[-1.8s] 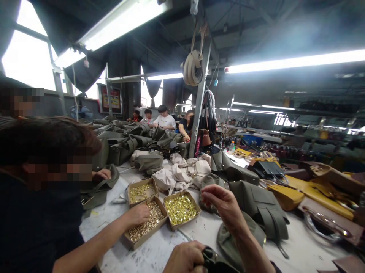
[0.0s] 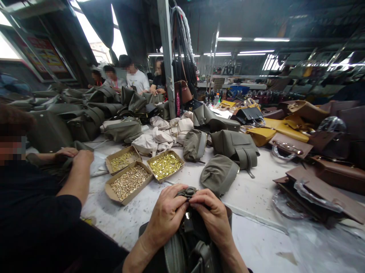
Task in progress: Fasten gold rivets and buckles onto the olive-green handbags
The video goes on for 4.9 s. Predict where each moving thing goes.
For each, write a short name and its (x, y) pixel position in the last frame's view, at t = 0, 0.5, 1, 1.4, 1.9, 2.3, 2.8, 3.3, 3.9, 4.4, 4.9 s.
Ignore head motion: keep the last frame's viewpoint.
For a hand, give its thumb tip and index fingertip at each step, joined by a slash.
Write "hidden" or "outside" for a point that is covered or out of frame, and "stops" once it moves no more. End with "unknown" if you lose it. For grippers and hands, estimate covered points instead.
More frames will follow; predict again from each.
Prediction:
left hand: (186, 202)/(191, 203) (183, 201)/(191, 199) (183, 206)/(192, 204) (179, 204)/(181, 209) (179, 200)/(191, 193) (188, 195)/(194, 186) (191, 191)/(198, 186) (193, 186)/(192, 184) stops
right hand: (193, 203)/(190, 204) (193, 203)/(191, 204) (194, 204)/(189, 204) (197, 212)/(193, 215) (199, 211)/(198, 213) (195, 213)/(196, 214) (197, 207)/(195, 209) (196, 201)/(191, 201) (197, 198)/(191, 197) (196, 198)/(191, 198) (195, 196)/(194, 200)

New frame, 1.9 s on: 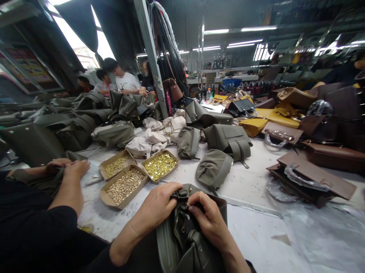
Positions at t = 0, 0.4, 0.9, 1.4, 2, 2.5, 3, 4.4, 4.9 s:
olive-green handbag: (185, 243) (186, 240) (186, 242) (183, 240) (181, 238) (181, 236) (182, 236) (186, 236) (188, 230)
left hand: (172, 198)/(184, 190) (181, 193)/(186, 183) (183, 188)/(190, 183) (185, 183)/(186, 182) (185, 184)/(186, 182) (185, 185)/(187, 183) (185, 185)/(187, 184) (183, 192)/(187, 181) (180, 185)/(184, 177)
right hand: (192, 207)/(191, 209) (188, 209)/(189, 210) (189, 203)/(189, 205) (190, 197)/(184, 198) (190, 194)/(184, 195) (189, 194)/(185, 195) (188, 193)/(187, 196) (190, 189)/(188, 192) (186, 180)/(182, 178)

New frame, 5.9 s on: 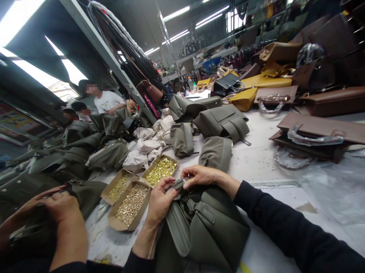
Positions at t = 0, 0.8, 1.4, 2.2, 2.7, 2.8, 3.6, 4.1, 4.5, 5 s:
left hand: (181, 188)/(174, 181) (181, 188)/(174, 184) (180, 190)/(173, 186) (180, 193)/(175, 189) (182, 192)/(177, 188) (182, 192)/(176, 188) (178, 192)/(177, 186) (180, 189)/(175, 187) stops
right hand: (183, 188)/(183, 182) (182, 186)/(187, 184) (184, 190)/(185, 187) (187, 191)/(188, 191) (189, 188)/(190, 191) (190, 187)/(189, 191) (184, 188)/(176, 181) (184, 191)/(176, 184) stops

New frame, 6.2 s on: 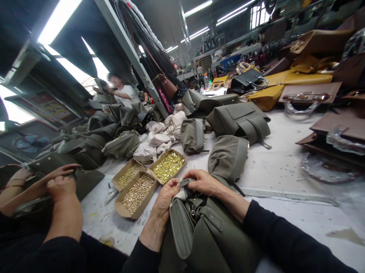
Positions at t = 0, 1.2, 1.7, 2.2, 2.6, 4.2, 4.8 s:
olive-green handbag: (208, 234) (202, 234) (203, 234) (198, 234) (202, 236) (196, 212) (194, 214)
right hand: (189, 187)/(183, 183) (192, 189)/(182, 181) (193, 193)/(182, 181) (203, 209)/(187, 206) (206, 218)/(187, 213) (141, 197)/(138, 196) (145, 196)/(146, 198)

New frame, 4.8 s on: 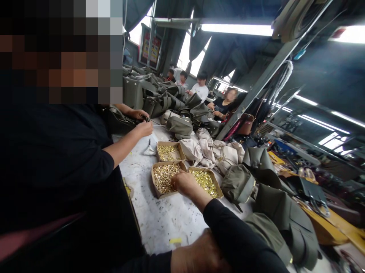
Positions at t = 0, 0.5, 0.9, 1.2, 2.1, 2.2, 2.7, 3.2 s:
olive-green handbag: (236, 270) (231, 268) outside outside outside outside outside outside
gold rivet post: hidden (176, 170) (220, 180) (272, 269) hidden hidden hidden hidden
left hand: (240, 270)/(241, 254) outside outside/(250, 266) outside outside outside outside outside
right hand: (176, 184)/(174, 185) (179, 174)/(174, 174) (221, 184)/(218, 183) (276, 270)/(270, 269) outside outside outside outside

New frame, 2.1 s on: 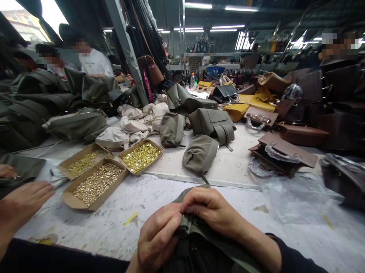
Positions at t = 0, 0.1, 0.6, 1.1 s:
left hand: (175, 227)/(179, 217) (176, 223)/(181, 214) (174, 219)/(181, 212) (175, 219)/(181, 211)
right hand: (184, 208)/(181, 213) (186, 206)/(183, 208) (189, 202)/(185, 204) (186, 205)/(182, 209)

